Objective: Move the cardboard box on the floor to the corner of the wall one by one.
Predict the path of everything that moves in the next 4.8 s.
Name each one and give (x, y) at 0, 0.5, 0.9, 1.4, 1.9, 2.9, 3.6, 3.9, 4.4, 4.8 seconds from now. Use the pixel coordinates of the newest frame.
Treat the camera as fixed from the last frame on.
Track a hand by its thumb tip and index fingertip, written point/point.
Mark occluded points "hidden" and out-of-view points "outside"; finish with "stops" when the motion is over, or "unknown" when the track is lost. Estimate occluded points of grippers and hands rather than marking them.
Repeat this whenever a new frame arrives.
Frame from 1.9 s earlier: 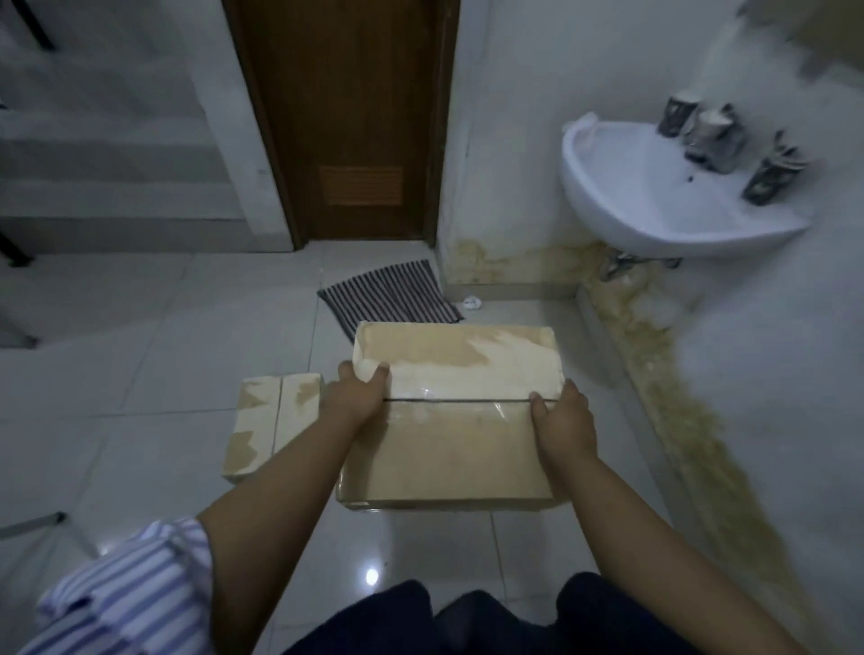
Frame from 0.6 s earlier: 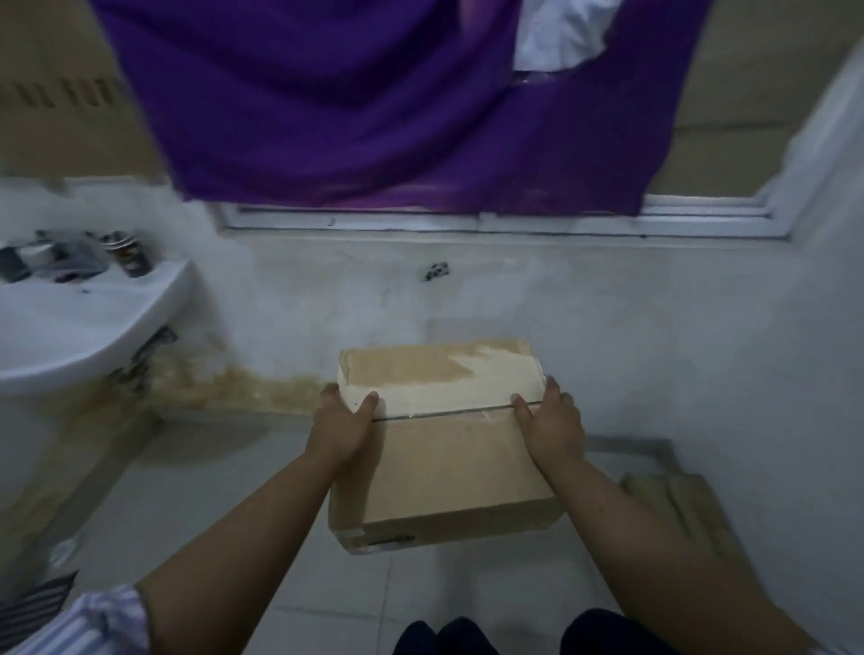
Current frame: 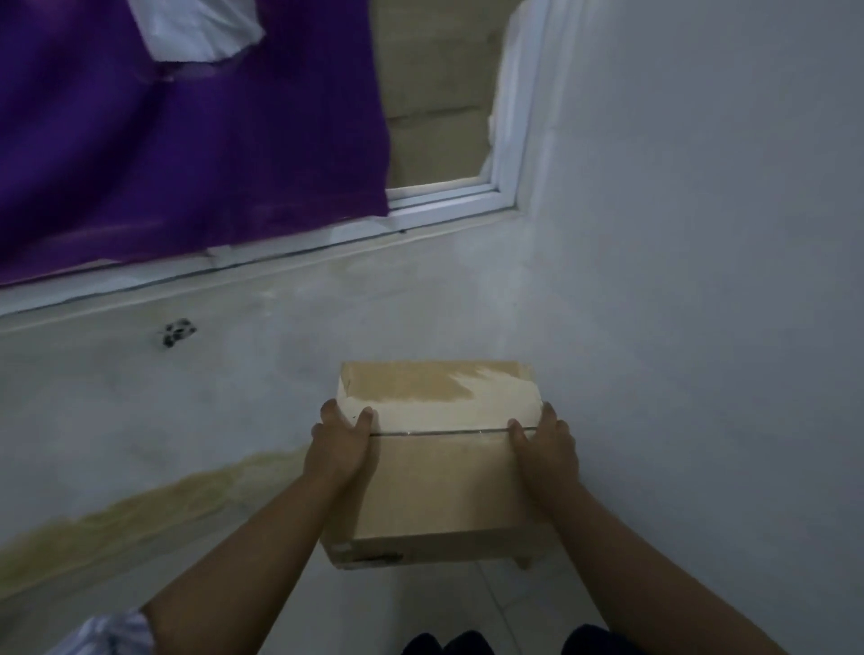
brown cardboard box with one pale torn flap: (439, 456) (496, 410) (533, 450) (543, 452) (536, 458) (521, 439) (521, 439) (521, 439) hidden hidden
left hand: (366, 406)/(334, 397) (454, 352)/(433, 354) (506, 397)/(489, 388) (520, 415)/(512, 404) (486, 436)/(479, 421) (518, 378)/(513, 358) (311, 432)/(289, 407) (95, 612)/(54, 581) outside unknown
right hand: (513, 420)/(549, 404) (565, 418)/(600, 433) (579, 474)/(605, 490) (563, 495)/(590, 494) (545, 494)/(565, 506) (555, 397)/(571, 389) (345, 421)/(341, 383) (153, 567)/(139, 513) outside unknown

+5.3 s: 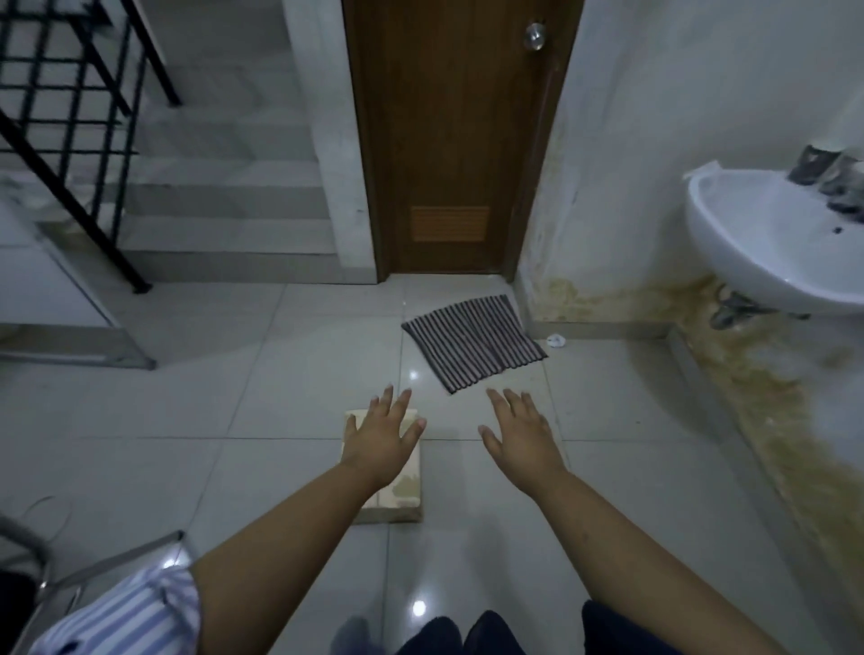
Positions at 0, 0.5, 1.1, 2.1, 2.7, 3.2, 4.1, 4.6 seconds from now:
cream cardboard box with brown patches: (386, 473) (386, 473) (386, 473) (435, 462) (446, 470) (478, 437) (611, 492) outside
left hand: (420, 417)/(406, 385) (363, 395)/(358, 370) (366, 447)/(359, 429) (420, 475)/(416, 485) (410, 445)/(398, 443) (432, 403)/(419, 409) (581, 365)/(565, 352) outside
right hand: (483, 422)/(492, 386) (394, 421)/(408, 395) (385, 467)/(397, 445) (442, 492)/(458, 475) (464, 482)/(502, 476) (513, 449)/(557, 443) (716, 543)/(849, 607) outside

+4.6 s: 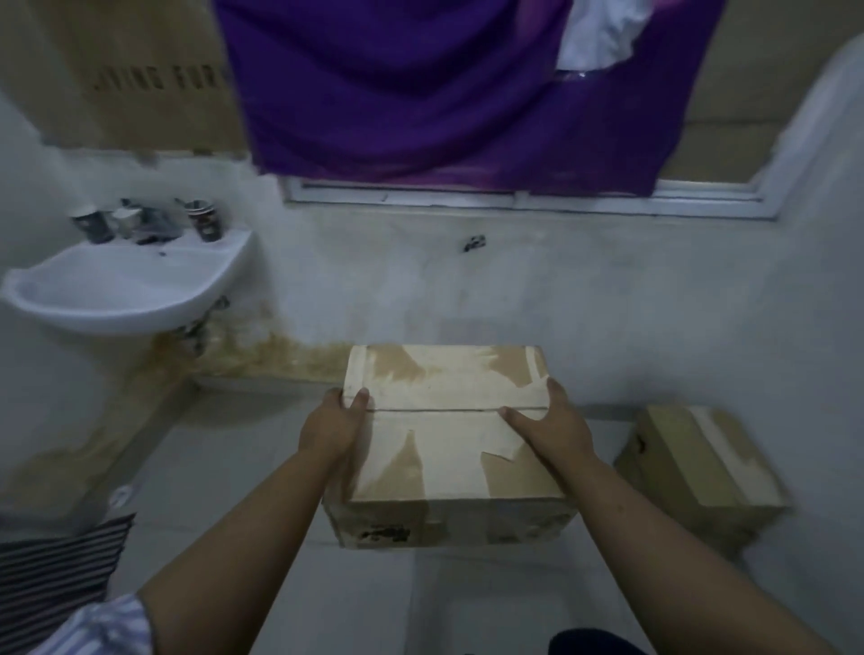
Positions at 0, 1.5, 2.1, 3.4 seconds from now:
cream cardboard box with brown patches: (448, 439) (744, 397) (760, 413) (756, 414)
left hand: (363, 387)/(345, 392) (718, 343)/(695, 339) (732, 369)/(725, 362) (708, 406)/(741, 404)
right hand: (502, 405)/(550, 374) (789, 425)/(840, 450) (788, 451)/(819, 453) (737, 439)/(767, 431)

